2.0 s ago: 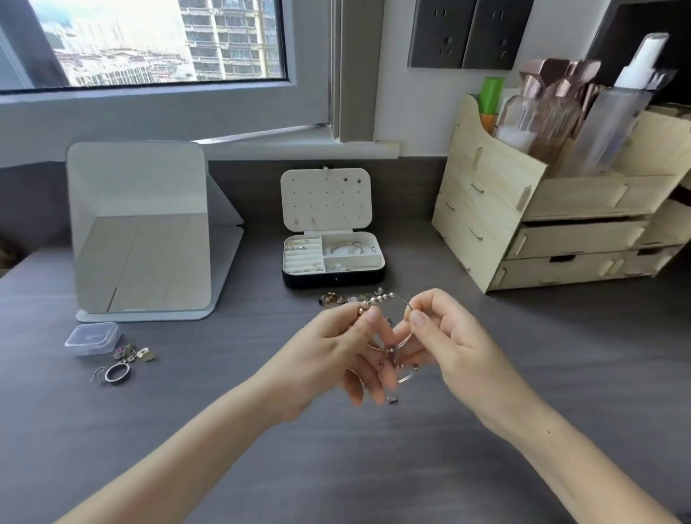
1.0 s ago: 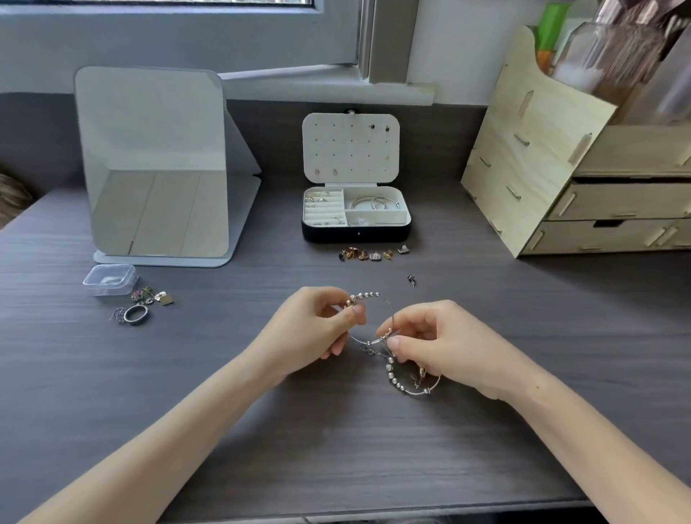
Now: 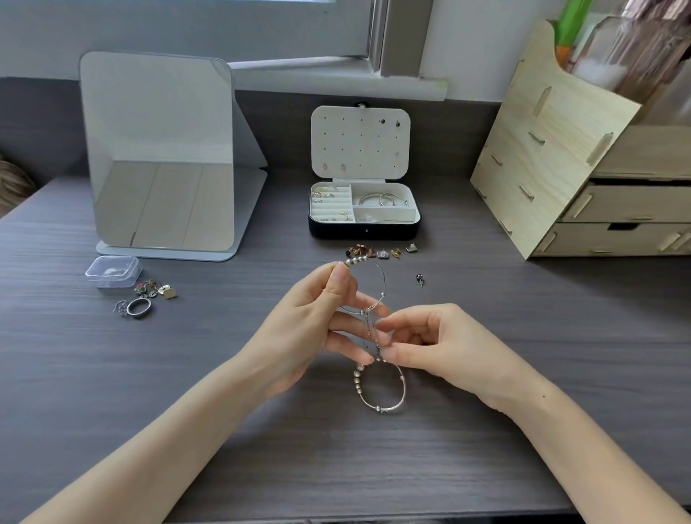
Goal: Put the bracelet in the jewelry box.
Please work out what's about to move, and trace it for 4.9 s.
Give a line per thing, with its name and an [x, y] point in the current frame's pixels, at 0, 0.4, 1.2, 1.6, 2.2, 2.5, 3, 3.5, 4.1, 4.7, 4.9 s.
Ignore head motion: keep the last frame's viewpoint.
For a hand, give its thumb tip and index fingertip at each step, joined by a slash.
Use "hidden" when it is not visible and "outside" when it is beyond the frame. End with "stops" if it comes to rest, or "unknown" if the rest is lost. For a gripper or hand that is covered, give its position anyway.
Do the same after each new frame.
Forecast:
silver beaded bracelet: [362, 284] [359, 282] [322, 289] [325, 310] stops
silver beaded bracelet: [380, 386] [362, 369] [351, 369] [351, 369] hidden hidden hidden hidden hidden hidden hidden
thin chain necklace with pendant: [374, 337] [385, 299] [525, 238] [435, 108] [434, 85] [408, 89] [432, 131] [406, 102] [436, 132] [431, 132] [450, 130]
left hand: [348, 266]/[353, 298] [340, 259]/[343, 298] [323, 261]/[322, 294] [381, 174]/[375, 173] [373, 85]/[374, 98] [412, 52]/[399, 66] [394, 50]/[383, 62] [413, 71]/[407, 78] [382, 69]/[377, 78] [409, 63]/[404, 72] [363, 76]/[367, 90]
right hand: [373, 350]/[368, 334] [424, 306]/[424, 310] [518, 174]/[534, 177] [455, 85]/[467, 89] [465, 91]/[474, 87] [401, 122]/[396, 119] [396, 63]/[392, 74] [404, 76]/[403, 84] [426, 79]/[437, 82] [404, 53]/[404, 69] [426, 38]/[421, 53]

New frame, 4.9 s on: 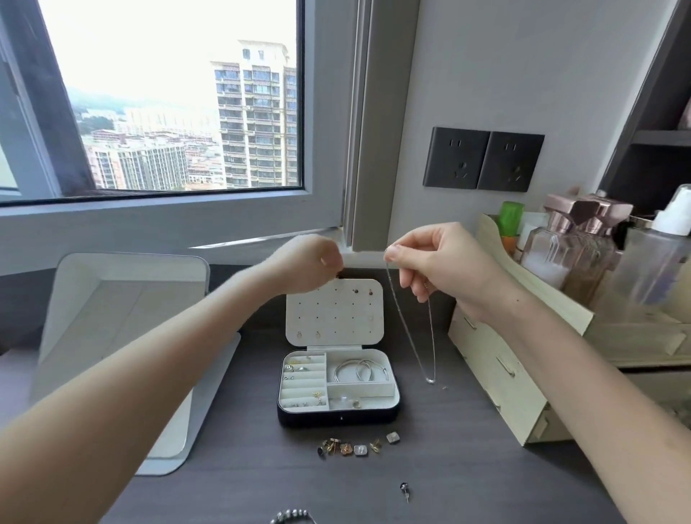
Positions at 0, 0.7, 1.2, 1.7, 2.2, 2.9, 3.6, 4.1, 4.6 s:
thin chain necklace with pendant: [418, 330] [400, 299] [397, 303] [400, 282] [364, 258] [349, 263] [344, 284] [346, 298] [350, 298]
left hand: [334, 263]/[338, 273] [321, 289]/[330, 282] [315, 296]/[323, 290] [319, 292]/[330, 292] [311, 310]/[322, 311] [353, 315]/[340, 319] [344, 310]/[337, 332] [341, 319]/[335, 334] [343, 318]/[337, 334]
right hand: [386, 251]/[383, 261] [379, 214]/[376, 226] [382, 214]/[381, 225] [393, 182]/[389, 194] [365, 178]/[363, 184] [343, 197]/[340, 204] [349, 258]/[347, 267] [346, 276]/[352, 280] [350, 273]/[364, 276]

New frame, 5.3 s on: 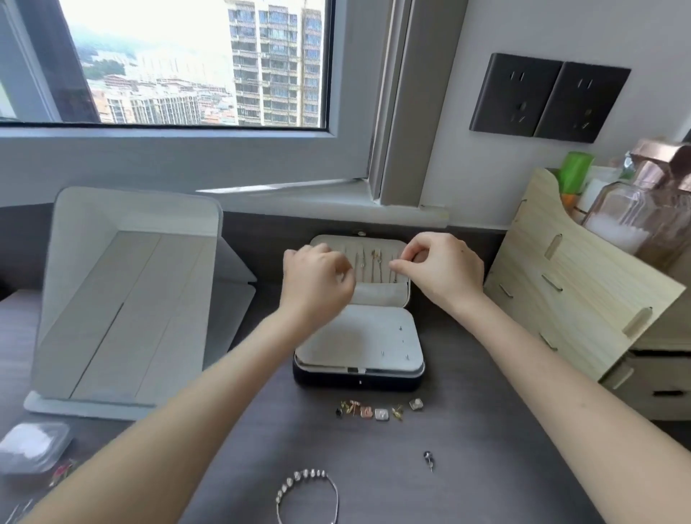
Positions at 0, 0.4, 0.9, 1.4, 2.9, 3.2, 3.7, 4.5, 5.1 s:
silver beaded bracelet: [307, 498] [308, 498] [371, 388] [379, 323] [374, 329] stops
silver beaded bracelet: hidden outside outside outside [376, 314] [378, 328] [372, 332] stops
silver ring: hidden hidden hidden hidden [40, 504] [40, 504] [48, 504] [60, 505] [338, 352]
left hand: [348, 263]/[347, 272] [309, 382]/[313, 356] [301, 356]/[291, 362] [319, 248]/[306, 224] [359, 302]/[357, 318] [359, 313]/[358, 314] [167, 420]/[157, 440] outside [273, 414]/[279, 415]
right hand: [388, 259]/[400, 262] outside/[311, 523] [387, 417]/[386, 428] [391, 328]/[392, 332] [460, 406]/[452, 409] [457, 403]/[448, 412] [454, 411]/[447, 416] outside [339, 343]/[337, 354]

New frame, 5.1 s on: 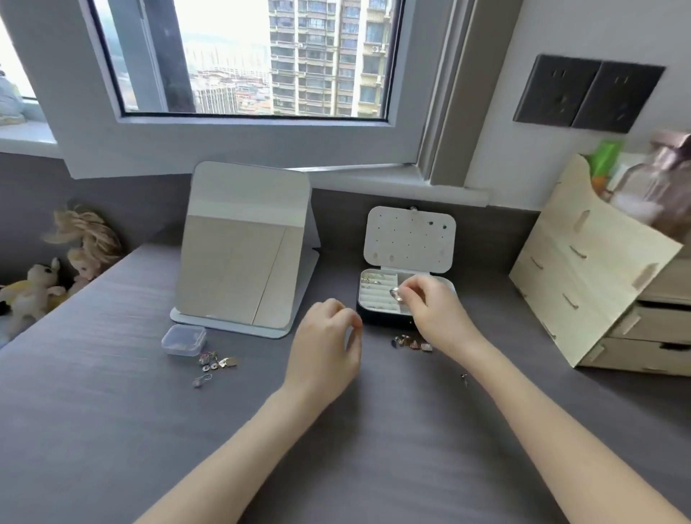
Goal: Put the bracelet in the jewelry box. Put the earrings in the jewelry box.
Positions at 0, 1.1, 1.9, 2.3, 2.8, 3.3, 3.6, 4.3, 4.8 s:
silver ring: [396, 294] [387, 279] stops
small clear plastic case: [185, 340] [185, 340] [185, 340] [185, 340] [185, 340] [220, 335] [386, 328] [437, 308] [441, 311]
bunch of small earrings: [213, 365] [213, 365] [226, 360] [315, 369] [357, 378] stops
left hand: [349, 331]/[354, 332] [357, 295]/[363, 293] [210, 377]/[227, 349] [296, 385]/[332, 355] [306, 361]/[336, 343] [232, 332]/[228, 313] [401, 338]/[399, 296] [339, 300]/[346, 292] [341, 316]/[353, 310]
right hand: [398, 285]/[396, 294] [388, 277]/[392, 285] [236, 367]/[232, 363] [327, 368]/[306, 345] [379, 373]/[369, 344] [376, 367]/[371, 352] [380, 331]/[382, 306] [439, 297]/[443, 299] [367, 347]/[369, 348]

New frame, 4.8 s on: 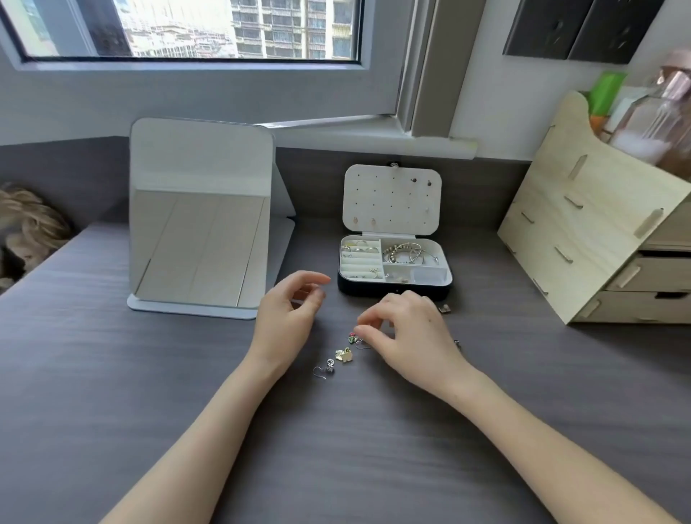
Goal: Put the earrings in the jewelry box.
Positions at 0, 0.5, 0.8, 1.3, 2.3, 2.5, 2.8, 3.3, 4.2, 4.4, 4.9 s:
black jewelry box with white lining: [393, 241] [393, 241] [393, 241] [393, 241] [390, 240] [389, 232] [407, 266] [431, 475] [428, 485] stops
left hand: [319, 290]/[333, 283] [337, 301]/[346, 300] [346, 309]/[353, 311] [332, 283]/[337, 285] [342, 206]/[344, 216] [337, 195]/[341, 210] [334, 224]/[342, 253] [334, 426]/[348, 463] [438, 405]/[435, 403] [448, 377]/[457, 380] [424, 367]/[429, 370]
right hand: [350, 322]/[352, 323] [358, 343]/[363, 344] [370, 313]/[373, 317] [377, 306]/[382, 312] [486, 270]/[477, 266] [501, 265]/[491, 259] [541, 285]/[528, 278] [545, 415]/[566, 424] [439, 385]/[444, 358] [442, 367]/[448, 356] [424, 375]/[429, 376]

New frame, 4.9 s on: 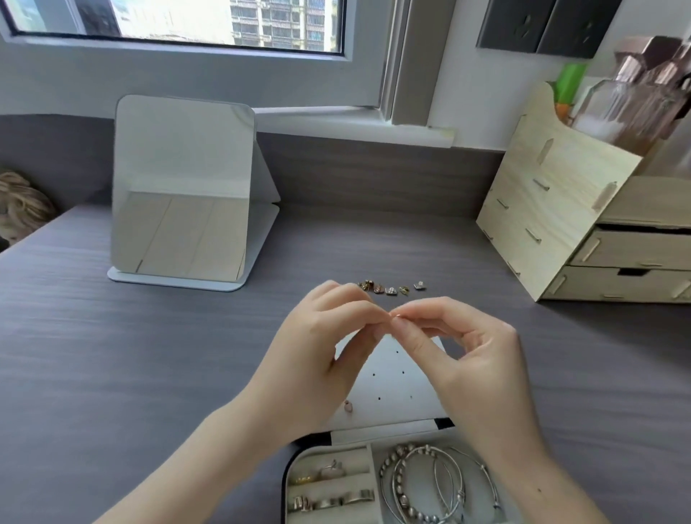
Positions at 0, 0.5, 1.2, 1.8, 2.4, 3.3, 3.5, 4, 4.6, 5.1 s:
silver hook drop earring: hidden [409, 308] [384, 344] [380, 364] [381, 379] [379, 389] stops
small gold stud earring: [404, 291] [404, 291] [404, 291] [404, 291] [404, 291] [404, 291] [404, 291] [404, 291] [395, 289] [348, 273]
left hand: [384, 316]/[391, 323] [348, 295]/[355, 293] [368, 315]/[372, 314] [363, 322]/[360, 330] [356, 300]/[353, 306] [328, 281]/[330, 291] [324, 281]/[326, 291] [307, 270]/[310, 282] [299, 266]/[303, 279] [357, 273]/[350, 297]
right hand: [383, 321]/[386, 320] [406, 292]/[406, 311] [384, 327]/[391, 346] [385, 350]/[396, 362] [382, 355]/[401, 371] [363, 358]/[376, 373] [362, 360]/[375, 376] [371, 317]/[380, 333] [386, 282]/[386, 279] [352, 278]/[348, 277]

